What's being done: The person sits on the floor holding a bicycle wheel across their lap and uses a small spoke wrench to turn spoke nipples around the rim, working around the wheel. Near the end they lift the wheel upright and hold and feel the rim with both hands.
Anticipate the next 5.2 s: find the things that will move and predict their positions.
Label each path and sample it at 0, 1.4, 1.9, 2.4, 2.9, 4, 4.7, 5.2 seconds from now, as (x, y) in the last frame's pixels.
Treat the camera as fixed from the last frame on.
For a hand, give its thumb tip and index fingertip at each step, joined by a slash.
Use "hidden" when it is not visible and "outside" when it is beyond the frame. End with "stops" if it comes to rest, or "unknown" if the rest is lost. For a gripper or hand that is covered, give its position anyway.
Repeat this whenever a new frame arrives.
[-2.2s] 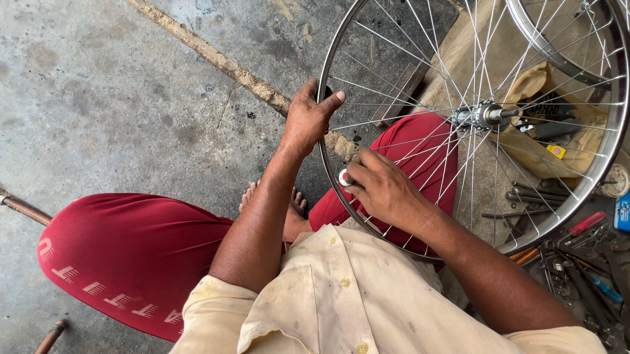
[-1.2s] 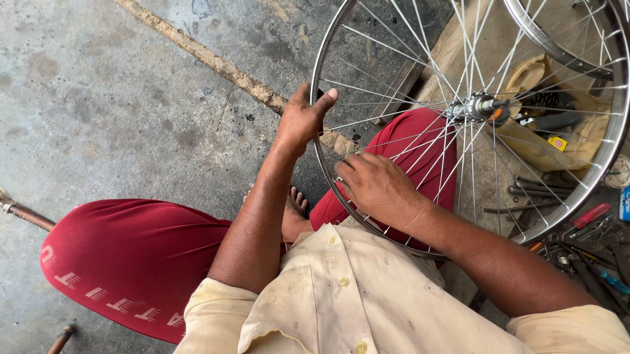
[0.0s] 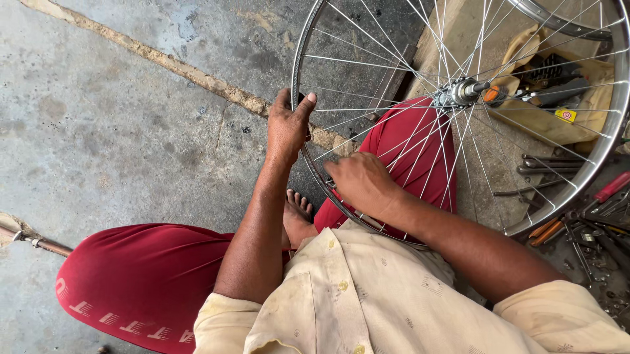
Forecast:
small round metal spoke wrench: (332, 183) (332, 182) (331, 183) (331, 182) (331, 182) (335, 177) (320, 156) (323, 157)
right hand: (341, 178)/(336, 168) (339, 176)/(334, 171) (339, 178)/(337, 172) (340, 177)/(338, 172) (338, 177)/(337, 169) (340, 190)/(337, 171) (324, 160)/(320, 150) (330, 172)/(327, 148)

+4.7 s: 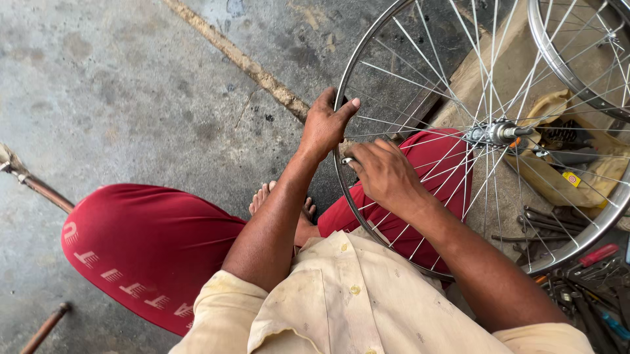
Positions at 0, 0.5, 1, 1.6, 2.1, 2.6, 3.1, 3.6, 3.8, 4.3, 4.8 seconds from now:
right hand: (352, 166)/(351, 155) (354, 179)/(359, 155) (354, 176)/(359, 161) (356, 169)/(356, 140) (359, 169)/(358, 153) (356, 175)/(355, 152) (355, 177)/(354, 151) (353, 177)/(353, 148) (358, 169)/(360, 143) (358, 169)/(361, 145) (354, 178)/(355, 161)

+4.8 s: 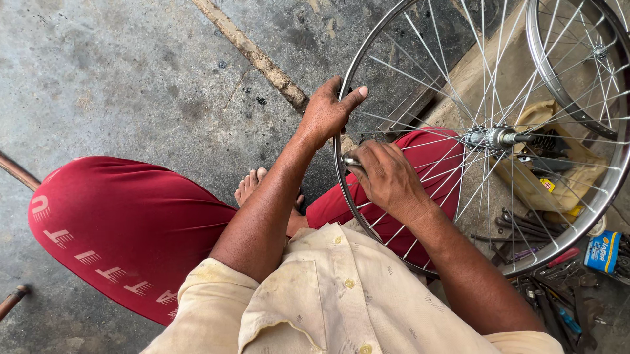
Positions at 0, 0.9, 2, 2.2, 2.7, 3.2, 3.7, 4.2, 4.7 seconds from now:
small round metal spoke wrench: (351, 161) (358, 165) (344, 173) (346, 171) (341, 171) (340, 171) (347, 167) (341, 172) (347, 170)
right hand: (351, 170)/(354, 153) (366, 169)/(359, 156) (348, 178)/(349, 162) (346, 184)/(349, 156) (352, 170)/(350, 163) (349, 170)/(350, 162) (351, 181)/(354, 157) (351, 178)/(352, 166) (347, 164)/(347, 160)

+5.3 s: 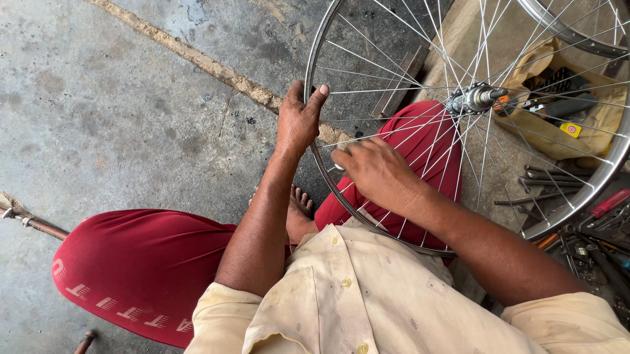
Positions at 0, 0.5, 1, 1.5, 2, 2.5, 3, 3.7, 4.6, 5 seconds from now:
small round metal spoke wrench: (340, 164) (336, 168) (334, 170) (358, 197) (346, 179) (338, 178) (338, 184) (338, 183) (347, 151) (333, 170)
right hand: (348, 166)/(339, 156) (341, 179)/(333, 156) (343, 177)/(339, 162) (363, 202)/(362, 195) (347, 173)/(348, 168) (339, 180)/(339, 172) (344, 184)/(342, 182) (347, 191)/(346, 174) (352, 160)/(349, 150) (337, 168)/(333, 157)

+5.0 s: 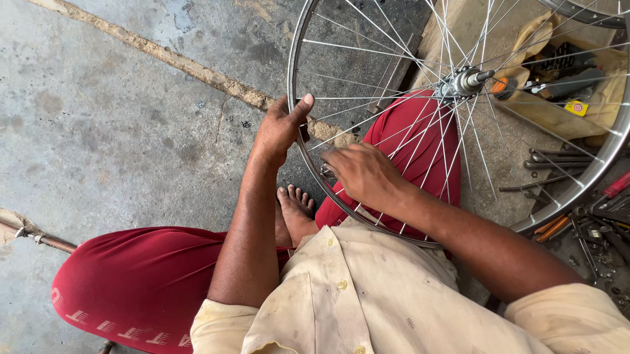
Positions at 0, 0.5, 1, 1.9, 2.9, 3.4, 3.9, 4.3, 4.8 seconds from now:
small round metal spoke wrench: (327, 170) (338, 190) (340, 190) (342, 188) (320, 143) stops
left hand: (311, 97)/(304, 110) (313, 91)/(303, 96) (315, 90)/(304, 96) (314, 90)/(303, 96) (317, 96)/(300, 70) stops
right hand: (330, 168)/(326, 157) (350, 190)/(345, 180) (350, 196)/(342, 178) (351, 196)/(340, 174) (327, 152)/(329, 137) (325, 157)/(325, 138) (324, 157)/(326, 135) (320, 158)/(323, 141) (323, 157)/(324, 131)

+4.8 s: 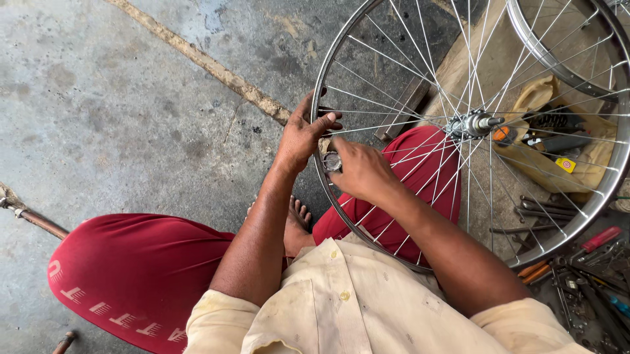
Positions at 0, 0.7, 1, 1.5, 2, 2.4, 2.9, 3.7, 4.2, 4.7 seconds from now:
silver spoked bicycle wheel: (470, 125) (470, 126) (470, 126) (470, 125) (470, 126) (461, 125) (476, 101) (413, 17) (384, 82) (346, 90)
small round metal spoke wrench: (333, 162) (332, 158) (330, 161) (331, 160) (330, 159) (511, 85) (533, 61) (431, 96) (399, 113) (374, 90)
left hand: (333, 114)/(319, 88) (335, 116)/(323, 88) (334, 116)/(323, 88) (334, 114)/(323, 87) (335, 115)/(324, 89) (330, 115)/(320, 90) (321, 95)/(311, 61) (405, 123)/(406, 86) (423, 88)/(391, 34) (331, 142)/(297, 49)
right hand: (333, 173)/(338, 148) (332, 175)/(337, 149) (334, 172)/(336, 158) (336, 153)/(340, 151) (331, 172)/(337, 157) (491, 101)/(515, 98) (521, 62)/(529, 59) (428, 102)/(430, 101) (395, 124)/(403, 117) (366, 107)/(383, 89)

